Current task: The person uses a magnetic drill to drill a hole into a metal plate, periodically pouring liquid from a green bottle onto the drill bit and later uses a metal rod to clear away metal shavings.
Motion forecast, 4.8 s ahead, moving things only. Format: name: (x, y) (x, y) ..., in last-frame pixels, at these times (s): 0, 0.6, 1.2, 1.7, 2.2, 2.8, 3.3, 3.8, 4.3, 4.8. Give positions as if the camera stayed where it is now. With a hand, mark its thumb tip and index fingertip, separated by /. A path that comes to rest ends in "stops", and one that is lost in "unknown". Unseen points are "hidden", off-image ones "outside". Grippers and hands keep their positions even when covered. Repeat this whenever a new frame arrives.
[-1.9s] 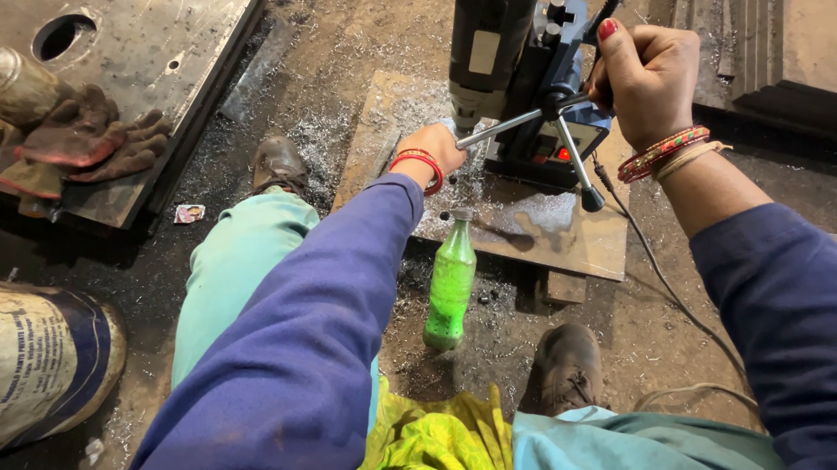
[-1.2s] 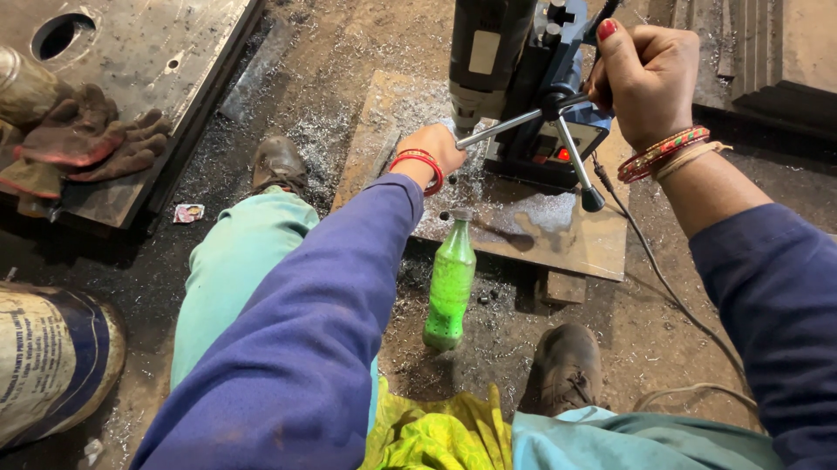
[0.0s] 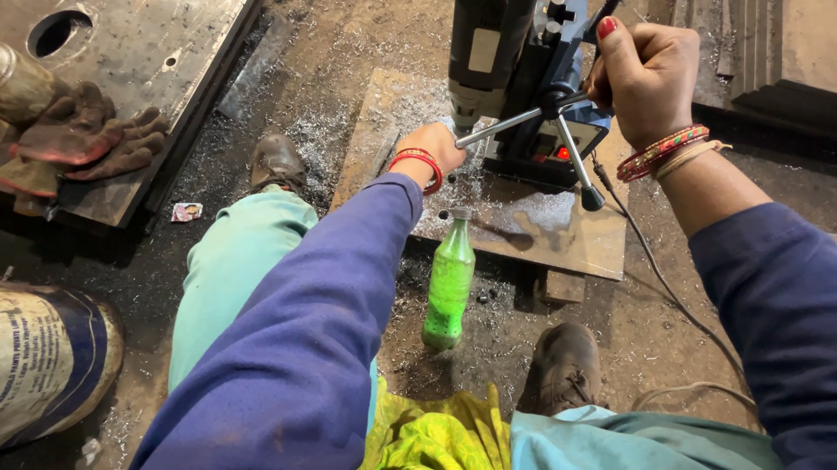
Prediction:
three-spoke drill feed handle: (553, 103) (554, 104) (554, 102) (554, 103) (554, 103) (560, 99) (562, 106) (602, 143) (584, 123) (584, 117)
left hand: (462, 154)/(447, 154) (462, 152)/(449, 152) (462, 154)/(448, 155) (462, 153)/(448, 154) (462, 152)/(448, 153) (450, 158)/(443, 137) (471, 307)/(473, 286) (470, 299)/(471, 287) (575, 188)/(575, 188) (445, 195)/(453, 176)
right hand: (606, 22)/(601, 85) (609, 20)/(604, 84) (607, 21)/(602, 83) (606, 19)/(603, 81) (606, 21)/(602, 81) (610, 17)/(604, 71) (623, 26)/(616, 80) (647, 44)/(637, 86) (642, 46)/(636, 87) (654, 44)/(643, 96)

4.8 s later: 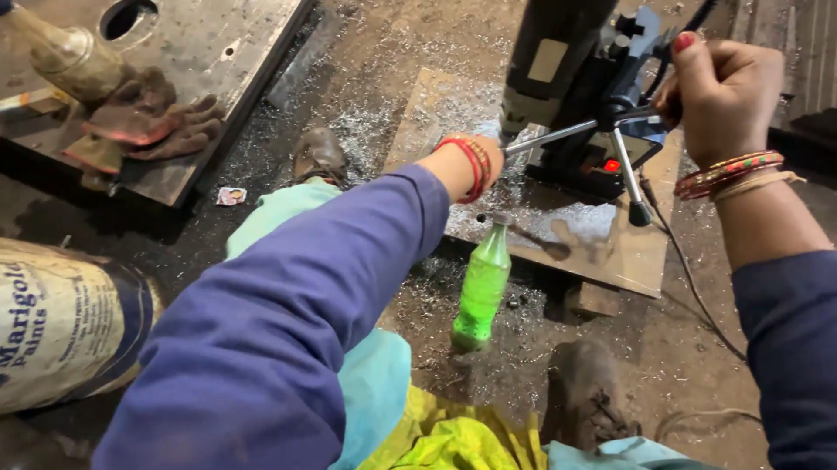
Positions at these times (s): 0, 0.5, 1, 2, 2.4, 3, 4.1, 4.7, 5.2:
left hand: (467, 185)/(477, 169) (482, 154)/(478, 147) (481, 164)/(479, 148) (472, 179)/(478, 148) (469, 188)/(478, 145) (469, 188)/(476, 145) (476, 180)/(480, 146) stops
right hand: (686, 44)/(671, 96) (669, 44)/(656, 94) (672, 35)/(658, 92) (672, 35)/(656, 91) (672, 33)/(658, 87) (670, 32)/(656, 89) (671, 30)/(659, 88) (672, 30)/(659, 86) (671, 26)/(657, 77)

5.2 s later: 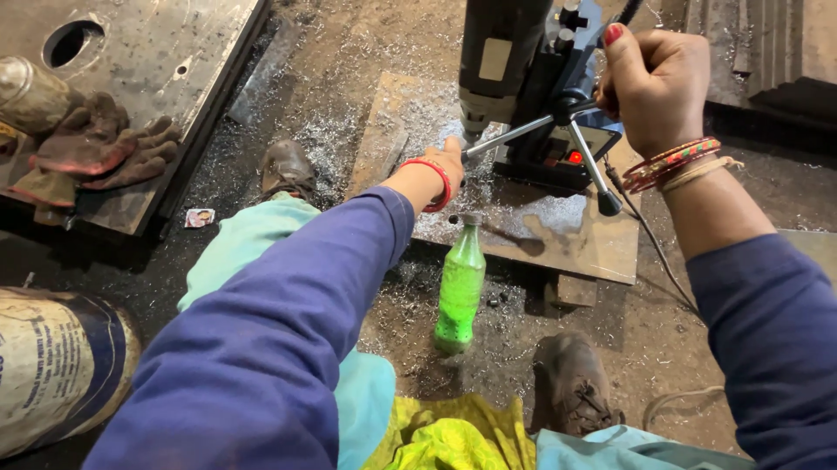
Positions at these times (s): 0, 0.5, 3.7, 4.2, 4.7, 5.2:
three-spoke drill feed handle: (565, 110) (570, 106) hidden hidden hidden (527, 109)

